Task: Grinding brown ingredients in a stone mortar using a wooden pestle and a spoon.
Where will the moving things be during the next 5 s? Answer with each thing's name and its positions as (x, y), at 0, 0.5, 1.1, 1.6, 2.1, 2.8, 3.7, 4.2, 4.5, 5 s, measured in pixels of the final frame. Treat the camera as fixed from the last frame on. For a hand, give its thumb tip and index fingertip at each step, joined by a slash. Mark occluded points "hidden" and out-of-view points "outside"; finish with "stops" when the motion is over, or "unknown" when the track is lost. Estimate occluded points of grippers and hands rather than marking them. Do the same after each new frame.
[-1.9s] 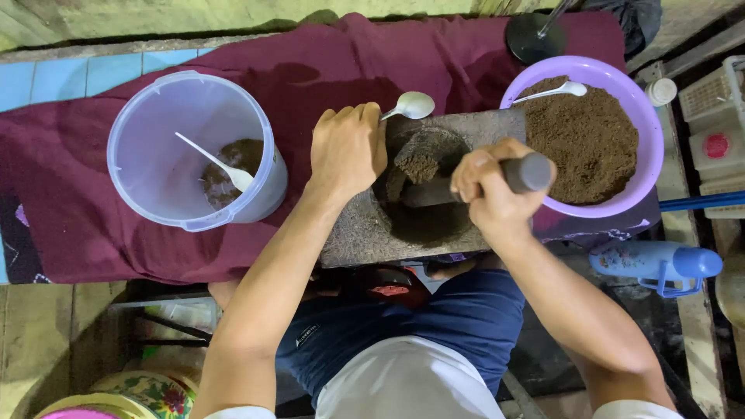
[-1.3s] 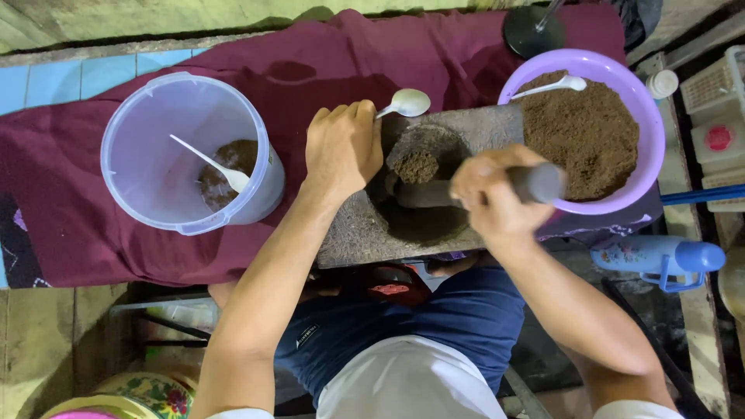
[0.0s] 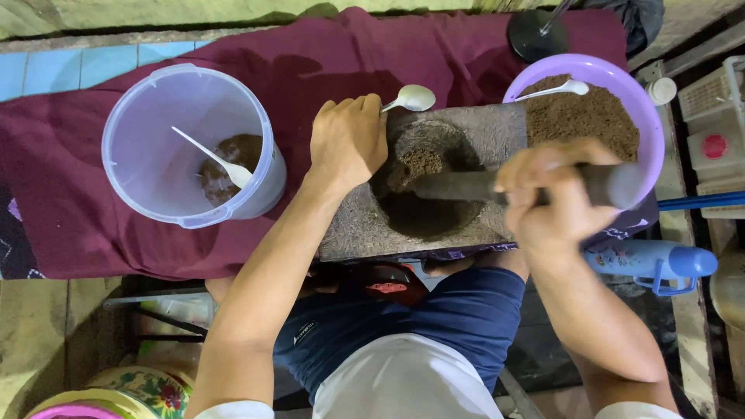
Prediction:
dark wooden pestle: (518, 186) (478, 175) (475, 168) (462, 161) (471, 148) (483, 160) (535, 146) (504, 162) (468, 172) (484, 174)
metal spoon: (393, 104) (389, 92) (388, 92) (388, 91) (387, 91) (389, 88) (389, 92) (389, 92) (388, 90) (391, 96)
left hand: (379, 114)/(371, 129) (378, 104)/(372, 111) (377, 105)/(371, 109) (377, 105)/(371, 110) (378, 105)/(371, 109) (378, 97)/(371, 110) (379, 101)/(369, 115) (375, 110)/(372, 111) (379, 107)/(371, 108) (381, 111)/(374, 112)
right hand: (543, 163)/(547, 166) (479, 142)/(486, 169) (477, 137)/(481, 161) (455, 130)/(466, 159) (464, 114)/(477, 141) (490, 128)/(499, 151) (566, 109)/(571, 136) (512, 132)/(521, 152) (462, 144)/(473, 169) (477, 153)/(484, 163)

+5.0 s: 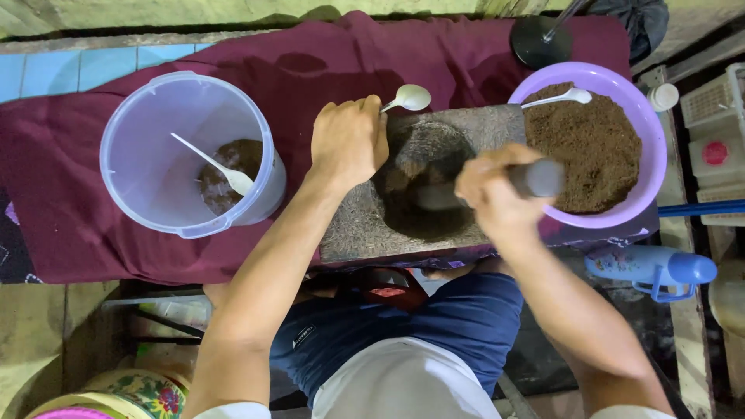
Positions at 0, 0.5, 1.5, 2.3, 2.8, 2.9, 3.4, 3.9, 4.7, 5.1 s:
dark wooden pestle: (487, 189) (527, 209) (500, 205) (492, 216) (512, 227) (479, 225) (545, 213) (544, 209) (493, 180) (524, 199)
left hand: (382, 120)/(374, 121) (379, 129)/(372, 132) (378, 126)/(373, 129) (378, 125)/(371, 138) (378, 128)/(371, 135) (377, 132)/(373, 136) (379, 130)/(370, 143) (378, 126)/(371, 128) (379, 127)/(372, 130) (378, 130)/(370, 137)
right hand: (479, 166)/(486, 177) (555, 192)/(558, 218) (506, 178)/(509, 198) (500, 198)/(515, 207) (532, 210)/(529, 239) (482, 202)/(490, 229) (562, 192)/(579, 207) (566, 188)/(573, 212) (497, 156)/(499, 171) (530, 170)/(528, 207)

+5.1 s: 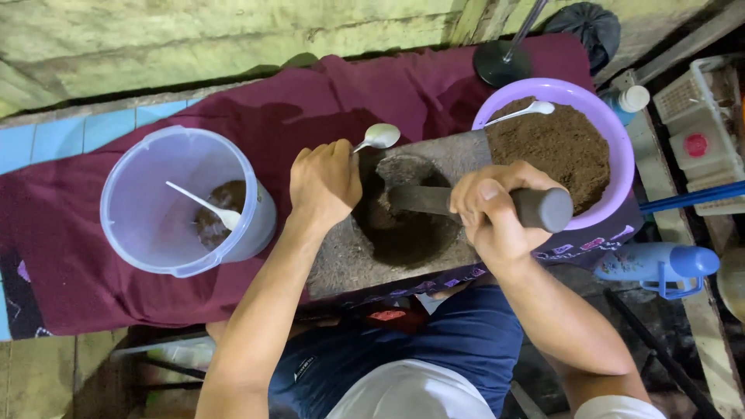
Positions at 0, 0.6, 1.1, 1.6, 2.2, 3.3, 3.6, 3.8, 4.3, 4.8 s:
dark wooden pestle: (475, 204) (497, 211) (491, 215) (458, 218) (456, 207) (446, 211) (481, 200) (441, 202) (444, 199) (468, 215)
right hand: (475, 177)/(481, 211) (500, 186)/(504, 217) (485, 189)/(486, 222) (440, 191)/(452, 227) (449, 181)/(458, 204) (439, 186)/(451, 209) (482, 184)/(480, 197) (434, 180)/(450, 198) (441, 180)/(451, 196) (462, 194)/(474, 220)

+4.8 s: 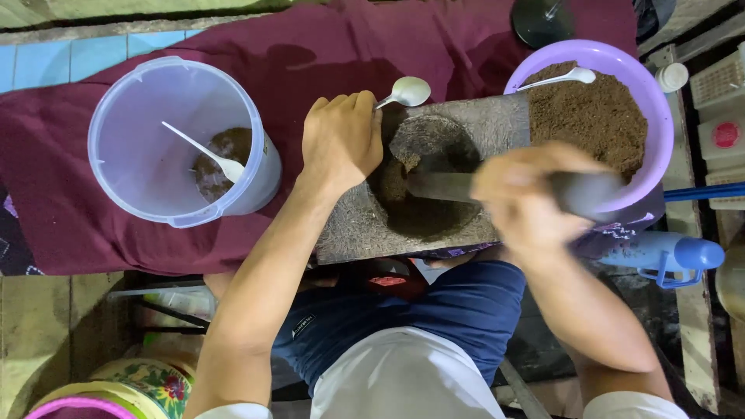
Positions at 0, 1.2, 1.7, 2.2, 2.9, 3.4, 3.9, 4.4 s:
dark wooden pestle: (506, 190) (536, 192) (536, 197) (497, 192) (511, 204) (507, 189) (498, 181) (478, 173)
metal spoon: (389, 99) (388, 98) (386, 96) (386, 98) (385, 97) (385, 97) (386, 92) (381, 85)
left hand: (375, 113)/(370, 117) (373, 109)/(365, 123) (374, 109)/(366, 112) (374, 112)/(368, 115) (373, 109)/(365, 118) (373, 110)/(366, 114) (372, 108)/(366, 110) (373, 96)/(364, 97)
right hand: (504, 165)/(512, 196) (572, 167)/(571, 181) (569, 175)/(570, 200) (503, 168)/(504, 193) (531, 182)/(530, 211) (522, 160)/(525, 187) (505, 149)/(508, 175) (477, 140)/(483, 170)

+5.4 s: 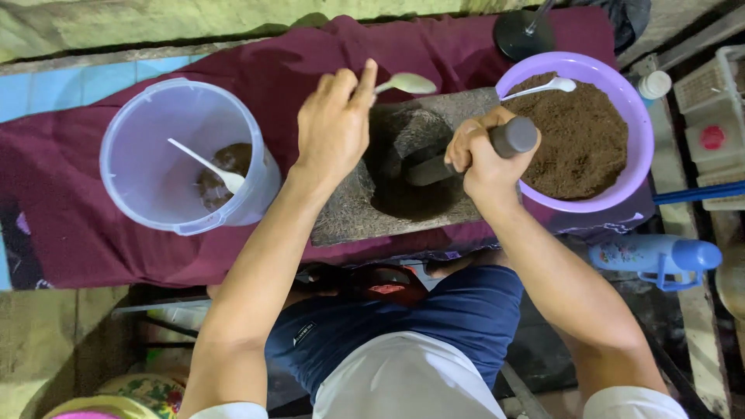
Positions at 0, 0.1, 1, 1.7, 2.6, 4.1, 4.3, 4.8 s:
dark wooden pestle: (469, 157) (473, 158) (503, 171) (476, 162) (534, 158) (478, 161) (503, 166) (504, 174)
metal spoon: (382, 87) (376, 106) (400, 157) (394, 158) (397, 164) (375, 142) (395, 144) (373, 144)
left hand: (371, 92)/(369, 63) (362, 111)/(370, 83) (371, 170)/(369, 172) (371, 162)/(373, 163) (352, 152)/(353, 170) (350, 139)/(354, 145) (375, 139)/(376, 145) (338, 142)/(354, 134)
right hand: (467, 131)/(485, 142) (469, 124)/(487, 142) (508, 139)/(517, 157) (472, 129)/(483, 153) (570, 114)/(574, 144) (478, 129)/(488, 149) (517, 134)/(526, 161) (521, 146)/(530, 162)

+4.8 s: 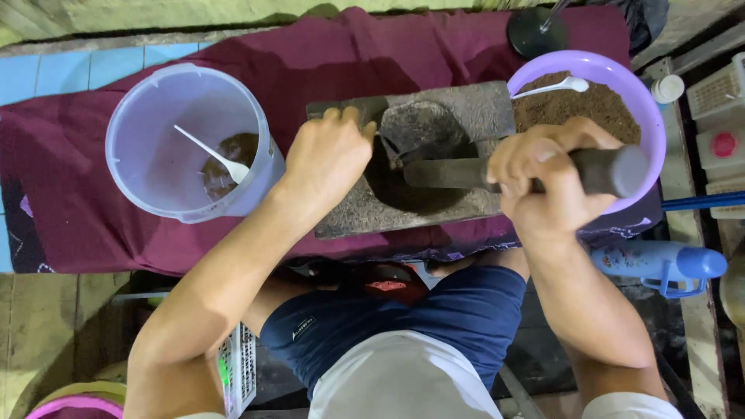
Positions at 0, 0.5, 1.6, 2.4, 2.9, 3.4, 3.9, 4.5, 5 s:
dark wooden pestle: (518, 172) (516, 146) (589, 146) (580, 155) (475, 158) (471, 154) (459, 168) (465, 172) (500, 182)
metal spoon: (382, 139) (373, 140) (406, 149) (402, 156) (375, 104) (394, 65) (399, 80) (399, 85) (399, 90)
left hand: (346, 135)/(363, 128) (345, 141)/(357, 141) (371, 151)/(394, 137) (365, 156)/(373, 161) (349, 118)/(365, 102) (359, 97)/(369, 93) (373, 99)/(371, 106) (382, 104)/(373, 108) (382, 108)/(373, 113)
right hand: (538, 144)/(545, 161) (527, 110)/(535, 131) (633, 104)/(635, 136) (620, 120)/(618, 152) (463, 128)/(475, 153) (477, 125)/(491, 143) (456, 151)/(468, 160) (457, 145)/(470, 172) (507, 154)/(516, 180)

